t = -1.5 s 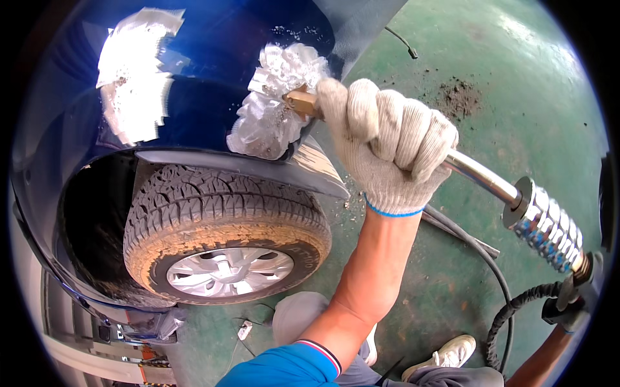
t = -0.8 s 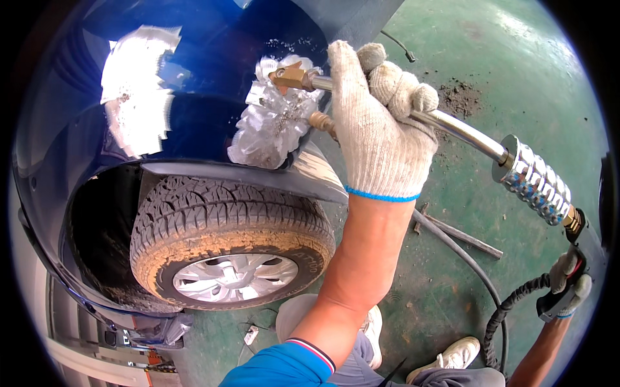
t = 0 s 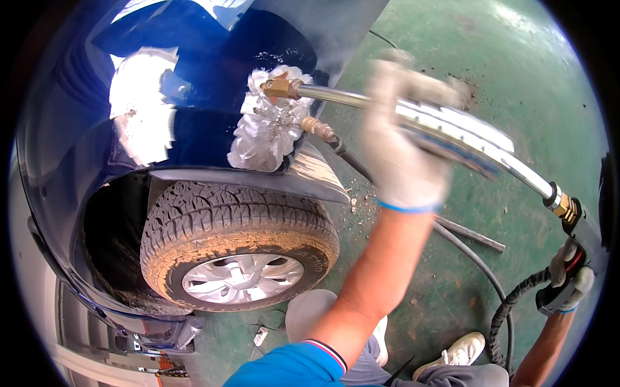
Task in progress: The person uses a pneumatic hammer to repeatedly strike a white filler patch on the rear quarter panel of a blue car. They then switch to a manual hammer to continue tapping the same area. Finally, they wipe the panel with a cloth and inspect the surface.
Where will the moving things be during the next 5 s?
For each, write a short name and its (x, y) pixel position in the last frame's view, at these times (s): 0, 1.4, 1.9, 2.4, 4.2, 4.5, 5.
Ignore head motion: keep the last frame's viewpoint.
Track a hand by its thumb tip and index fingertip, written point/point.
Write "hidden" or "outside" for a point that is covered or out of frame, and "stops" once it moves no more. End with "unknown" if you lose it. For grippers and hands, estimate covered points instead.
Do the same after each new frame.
slide hammer dent puller gun: (455, 135) (564, 248) (533, 196) (450, 115) (445, 136) (443, 134) (449, 141)
left hand: (386, 63)/(412, 57) (296, 99)/(304, 62) (300, 123)/(308, 90) (467, 101)/(473, 94) (472, 106)/(477, 105) (388, 79)/(435, 128) (419, 88)/(455, 105)
right hand: (581, 271)/(571, 251) (581, 233)/(582, 231) unknown

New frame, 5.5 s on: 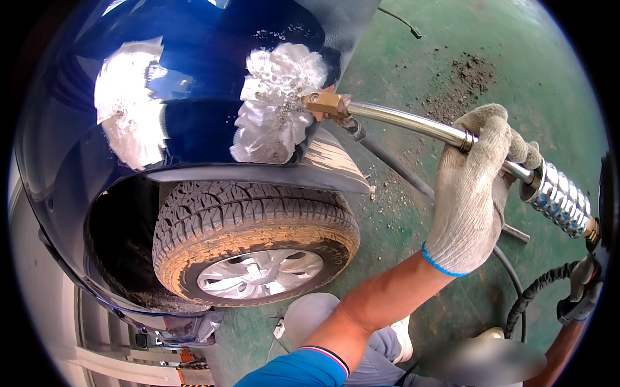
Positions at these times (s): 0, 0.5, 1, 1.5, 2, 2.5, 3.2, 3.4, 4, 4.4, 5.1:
slide hammer dent puller gun: (475, 145) (475, 145) (472, 141) (484, 154) (484, 149) (480, 148) (470, 160) (471, 156) (468, 152) (479, 154) (506, 166)
left hand: (492, 117)/(497, 109) (494, 129)/(492, 106) (487, 129)/(487, 103) (532, 134)/(543, 130) (533, 125)/(552, 130) (420, 84)/(474, 158) (470, 126)/(487, 122) (474, 125)/(490, 120) (470, 118)/(485, 114) (521, 125)/(537, 121) (579, 176)/(576, 165)

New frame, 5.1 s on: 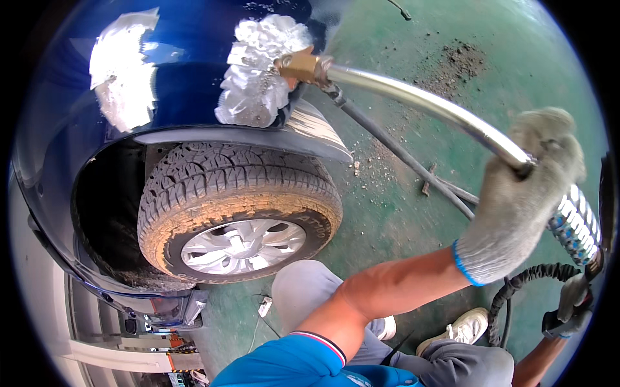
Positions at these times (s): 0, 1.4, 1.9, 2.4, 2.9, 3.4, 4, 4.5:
slide hammer dent puller gun: (489, 138) (460, 130) (428, 95) (441, 99) (493, 116) (520, 137) (496, 207) (473, 178)
left hand: (560, 137)/(558, 132) (456, 87)/(474, 86) (428, 49)/(467, 54) (452, 53)/(476, 58) (500, 47)/(534, 56) (578, 144)/(592, 148) (532, 204)/(541, 195) (430, 116)/(457, 106)

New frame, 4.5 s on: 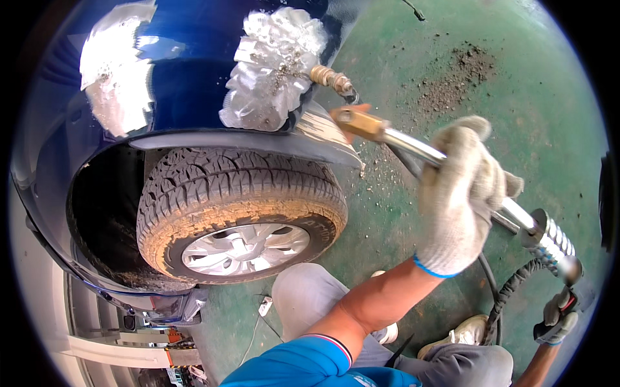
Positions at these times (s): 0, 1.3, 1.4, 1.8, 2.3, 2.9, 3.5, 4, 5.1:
slide hammer dent puller gun: (484, 189) (468, 173) (464, 168) (468, 173) (467, 185) (464, 157) (473, 172) (474, 171) (462, 171)
left hand: (455, 131)/(482, 121) (505, 154)/(518, 142) (484, 134)/(500, 128) (508, 165)/(510, 143) (398, 126)/(446, 194) (437, 96)/(483, 138) (506, 147)/(523, 147) (485, 146)/(495, 133) (430, 111)/(473, 146)
right hand: (573, 312)/(565, 299) (553, 313)/(553, 286) (553, 316)/(553, 286) (554, 319)/(553, 293) (556, 331)/(558, 306) (552, 328)/(553, 302) (549, 329)/(549, 301) stops

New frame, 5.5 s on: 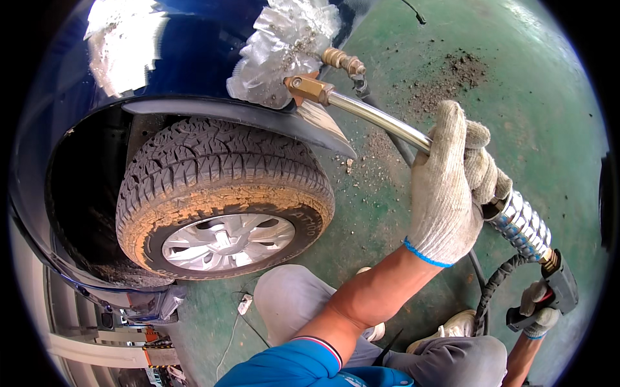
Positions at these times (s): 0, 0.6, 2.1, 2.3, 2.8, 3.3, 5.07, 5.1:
slide hammer dent puller gun: (457, 163) (458, 175) (467, 155) (466, 151) (466, 151) (467, 157) (468, 165) (469, 165)
left hand: (436, 105)/(478, 135) (469, 128)/(494, 138) (444, 92)/(487, 131) (446, 88)/(487, 128) (447, 86)/(489, 128) (481, 111)/(508, 130) (532, 162)/(541, 157) (530, 161)/(539, 155)
right hand: (541, 318)/(538, 296) (535, 315)/(532, 288) (537, 325)/(536, 302) (538, 324)/(535, 301) (539, 322)/(535, 302) (538, 321)/(534, 299) (528, 314)/(533, 297) (528, 314)/(533, 297)

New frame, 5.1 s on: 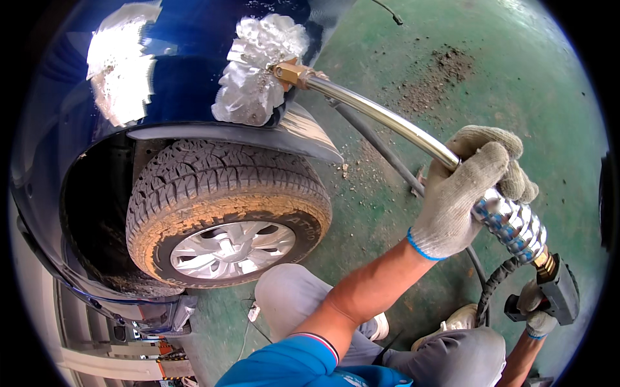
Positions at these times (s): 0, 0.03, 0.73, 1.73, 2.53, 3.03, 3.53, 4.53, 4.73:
slide hammer dent puller gun: (449, 160) (449, 159) (447, 159) (436, 175) (446, 123) (447, 124) (461, 132) (452, 124) (448, 125)
left hand: (497, 147)/(509, 140) (496, 146)/(507, 139) (486, 132)/(504, 119) (397, 91)/(438, 144) (467, 101)/(465, 92) (467, 102)/(461, 86) (400, 48)/(429, 54) (414, 58)/(460, 80) (413, 55)/(462, 91)
right hand: (530, 306)/(535, 288) (530, 306)/(535, 288) (528, 312)/(532, 296) (533, 305)/(542, 291) (562, 296)/(553, 283) (566, 296)/(555, 285) (565, 295)/(557, 272) (583, 277)/(565, 276) (567, 290)/(555, 282)

